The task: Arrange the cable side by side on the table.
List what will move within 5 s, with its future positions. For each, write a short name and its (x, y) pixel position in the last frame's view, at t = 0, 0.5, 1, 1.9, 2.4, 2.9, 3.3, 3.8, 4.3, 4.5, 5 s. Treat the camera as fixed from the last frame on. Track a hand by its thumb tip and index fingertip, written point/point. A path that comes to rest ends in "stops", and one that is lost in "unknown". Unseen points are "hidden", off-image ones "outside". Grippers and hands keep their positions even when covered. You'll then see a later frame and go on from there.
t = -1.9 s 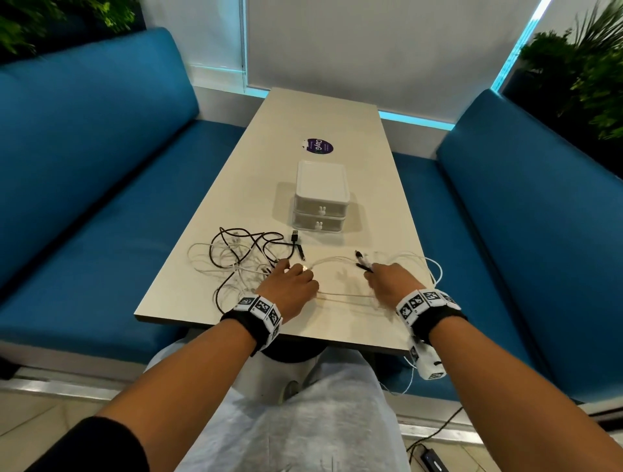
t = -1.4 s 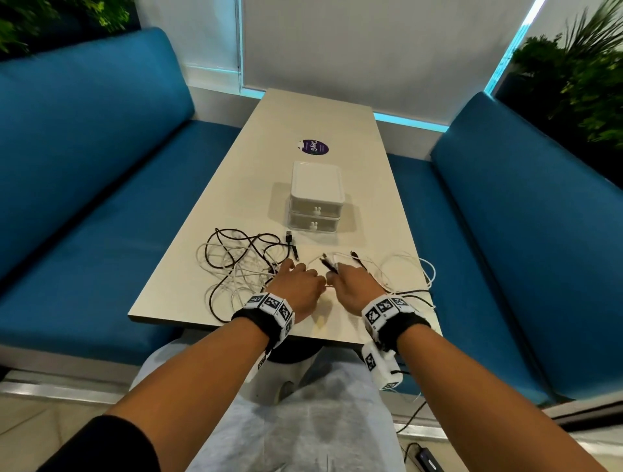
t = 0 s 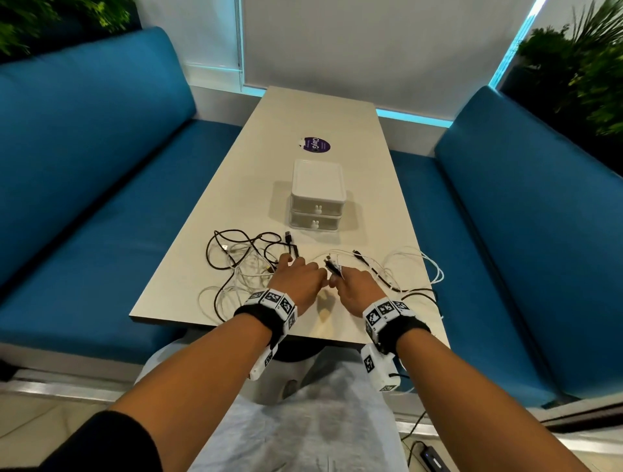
bunch of black and white cables: (336, 270) (388, 253) (328, 273) (332, 273) (350, 272) (381, 268) (388, 260) (344, 268) (343, 269) (341, 268) (341, 264)
black cable: (247, 241) (247, 241) (247, 241) (247, 241) (247, 241) (247, 241) (247, 241) (247, 241) (247, 241) (290, 299) (324, 275)
left hand: (317, 279)/(319, 281) (310, 279)/(311, 279) (306, 279)/(315, 279) (318, 275)/(317, 275) (312, 280)/(311, 276) (289, 281)/(291, 270) (296, 276)/(295, 273) (285, 301)/(281, 290) (276, 312)/(280, 300) (287, 294)/(286, 292) (322, 272)/(315, 272)
right hand: (337, 278)/(335, 285) (389, 262)/(391, 266) (326, 280)/(327, 279) (331, 279)/(334, 283) (353, 276)/(358, 277) (393, 277)/(389, 278) (397, 271)/(396, 273) (348, 278)/(351, 284) (347, 280)/(342, 288) (344, 279)/(338, 289) (332, 271)/(333, 282)

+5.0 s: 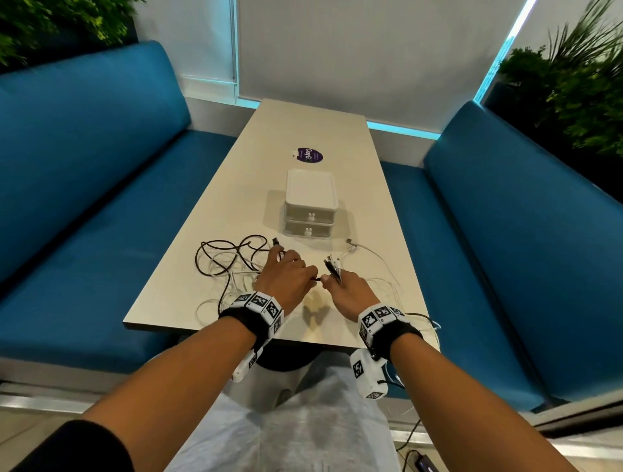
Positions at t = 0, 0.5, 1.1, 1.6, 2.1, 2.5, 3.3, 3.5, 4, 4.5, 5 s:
bunch of black and white cables: (334, 270) (348, 257) (332, 265) (355, 260) (339, 263) (321, 271) (327, 268) (326, 275) (369, 279) (325, 271) (366, 270)
black cable: (317, 279) (323, 275) (324, 284) (329, 278) (327, 302) (323, 300) (321, 284) (321, 282) (333, 287) (319, 278) (334, 277)
left hand: (315, 277)/(309, 277) (307, 283)/(300, 289) (321, 284)/(320, 286) (301, 280)/(309, 277) (298, 291)/(302, 290) (303, 298)/(310, 288) (304, 288)/(310, 284) (306, 286)/(316, 284) (288, 284)/(300, 283) (304, 279)/(314, 277) (292, 278)/(300, 283)
right hand: (325, 277)/(326, 287) (336, 267)/(339, 280) (330, 273)/(329, 284) (357, 271)/(356, 277) (342, 277)/(338, 280) (317, 280)/(319, 293) (327, 275)/(332, 281) (326, 281)/(326, 287) (370, 283)/(376, 288) (323, 279)/(324, 282) (371, 275)/(374, 280)

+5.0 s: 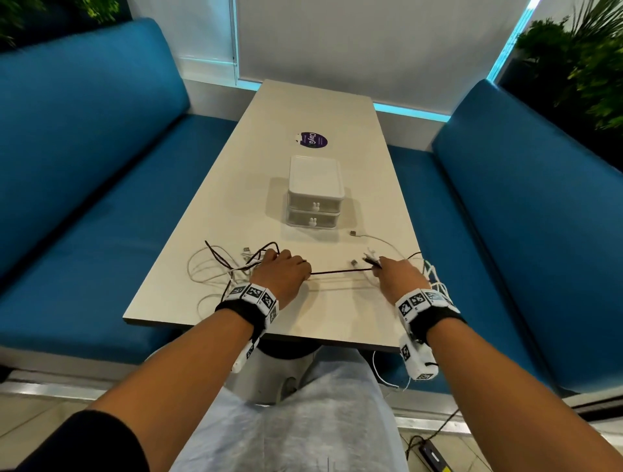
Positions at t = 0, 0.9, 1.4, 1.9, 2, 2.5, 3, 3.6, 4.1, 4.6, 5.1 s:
bunch of black and white cables: (374, 262) (335, 268) (343, 271) (357, 260) (341, 261) (344, 265) (376, 257) (348, 265) (362, 267) (362, 264) (334, 265)
black cable: (341, 272) (325, 269) (329, 277) (336, 277) (329, 276) (326, 276) (344, 273) (329, 269) (336, 270) (336, 266) (321, 271)
left hand: (297, 271)/(305, 276) (305, 274)/(312, 280) (312, 275)/(315, 282) (298, 273)/(307, 278) (301, 272)/(309, 277) (300, 273)/(309, 277) (298, 271)/(306, 271) (303, 265)/(310, 264) (294, 273)/(306, 268) (305, 264)/(307, 261) (298, 267)/(307, 265)
right hand: (378, 268)/(381, 273) (331, 274)/(331, 276) (341, 276)/(346, 281) (355, 266)/(361, 269) (340, 267)/(344, 272) (344, 275)/(346, 278) (379, 266)/(382, 269) (349, 271)/(346, 278) (368, 273)/(370, 276) (365, 270)/(369, 275) (335, 273)/(330, 280)

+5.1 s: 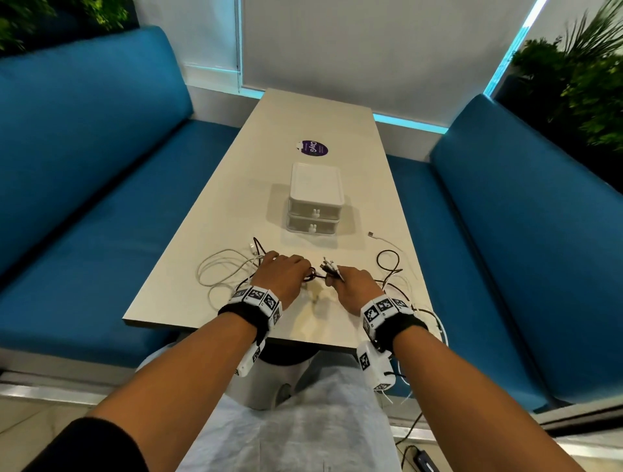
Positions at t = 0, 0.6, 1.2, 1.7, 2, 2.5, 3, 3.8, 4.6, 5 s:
bunch of black and white cables: (333, 271) (338, 265) (338, 272) (346, 270) (343, 269) (361, 268) (376, 287) (397, 277) (351, 265) (351, 263)
black cable: (320, 276) (324, 272) (326, 277) (336, 276) (334, 276) (390, 267) (419, 273) (452, 302) (412, 275) (411, 275)
white cable: hidden hidden hidden (321, 302) (321, 302) (321, 302) (321, 302) (324, 304) (338, 266) (339, 294)
left hand: (298, 272)/(307, 271) (316, 262)/(317, 267) (314, 276)/(317, 271) (320, 271)/(306, 277) (313, 279)/(321, 272) (301, 267)/(302, 258) (289, 283)/(291, 263) (317, 298)/(327, 298) (324, 276)/(325, 275) (330, 299)/(327, 289)
right hand: (334, 279)/(329, 285) (338, 274)/(337, 277) (337, 279)/(338, 282) (346, 277)/(344, 283) (346, 276)/(341, 283) (360, 276)/(361, 283) (394, 297)/(393, 298) (406, 289)/(408, 287) (338, 269)/(338, 278) (338, 267)/(342, 273)

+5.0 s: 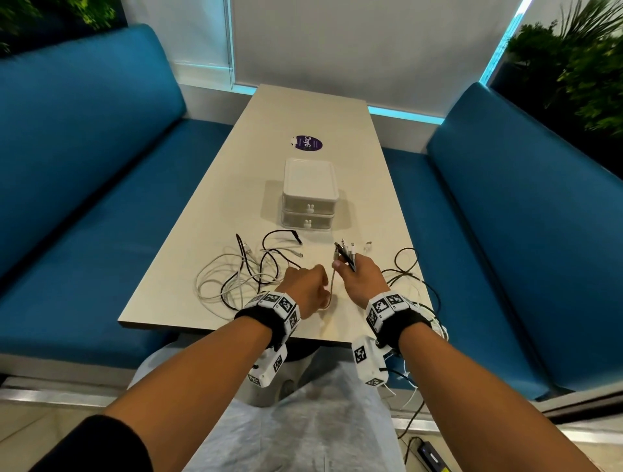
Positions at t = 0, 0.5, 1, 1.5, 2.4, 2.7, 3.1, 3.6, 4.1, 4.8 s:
bunch of black and white cables: (347, 258) (340, 260) (367, 254) (329, 269) (348, 263) (331, 277) (368, 274) (325, 274) (371, 278) (331, 273)
black cable: (407, 268) (407, 268) (413, 265) (390, 268) (394, 264) (389, 266) (403, 263) (385, 266) (402, 264) (398, 266)
white cable: (331, 289) (334, 291) (340, 297) (321, 285) (330, 273) (317, 286) (331, 282) (314, 282) (329, 281) (315, 278)
left hand: (326, 295)/(323, 284) (331, 287)/(329, 295) (314, 284)/(299, 293) (317, 278)/(313, 285) (310, 279)/(311, 286) (314, 280)/(316, 282) (300, 274)/(294, 281) (299, 280)/(308, 277) (279, 282)/(289, 284) (306, 280)/(303, 279)
right hand: (333, 262)/(338, 268) (333, 267)/(337, 275) (367, 263)/(370, 270) (325, 275)/(324, 283) (353, 270)/(353, 262) (328, 284)/(325, 284) (373, 280)/(376, 282) (321, 284)/(320, 286) (370, 283)/(375, 286) (325, 280)/(322, 279)

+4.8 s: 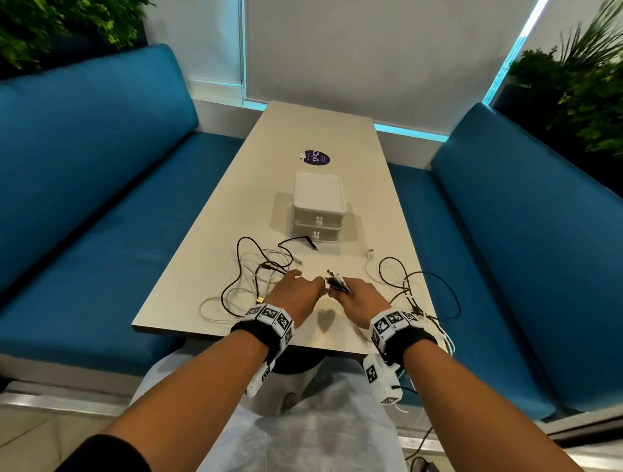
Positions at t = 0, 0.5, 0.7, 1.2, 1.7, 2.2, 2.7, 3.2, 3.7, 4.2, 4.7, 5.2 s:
bunch of black and white cables: (339, 283) (372, 282) (346, 276) (345, 289) (335, 286) (405, 282) (346, 269) (341, 275) (337, 272) (338, 272) (337, 272) (352, 262)
black cable: (404, 278) (412, 277) (410, 274) (408, 276) (407, 276) (441, 282) (414, 301) (412, 303) (409, 301) (408, 300) (407, 299) (416, 300)
white cable: (326, 287) (341, 288) (331, 285) (324, 295) (324, 292) (461, 309) (433, 314) (423, 314) (422, 313) (421, 312) (419, 312) (427, 313)
black cable with angled plug: (263, 264) (263, 264) (263, 264) (263, 264) (263, 264) (263, 264) (263, 264) (263, 264) (293, 262) (290, 263) (283, 254) (255, 244)
left hand: (314, 290)/(311, 289) (291, 288)/(306, 284) (301, 286)/(311, 284) (304, 294)/(298, 295) (320, 292)/(316, 289) (303, 295)/(307, 282) (309, 279)/(314, 268) (300, 260)/(297, 253) (278, 251)/(285, 244) (273, 253)/(278, 251) (278, 228)/(279, 225) (326, 249)/(322, 249)
right hand: (332, 291)/(330, 289) (374, 287)/(379, 290) (343, 282)/(347, 282) (345, 296)/(343, 300) (332, 293)/(331, 292) (417, 291)/(416, 293) (347, 275)/(352, 281) (340, 283)/(340, 289) (339, 280)/(339, 287) (338, 279)/(340, 286) (338, 279)/(342, 286) (350, 269)/(346, 280)

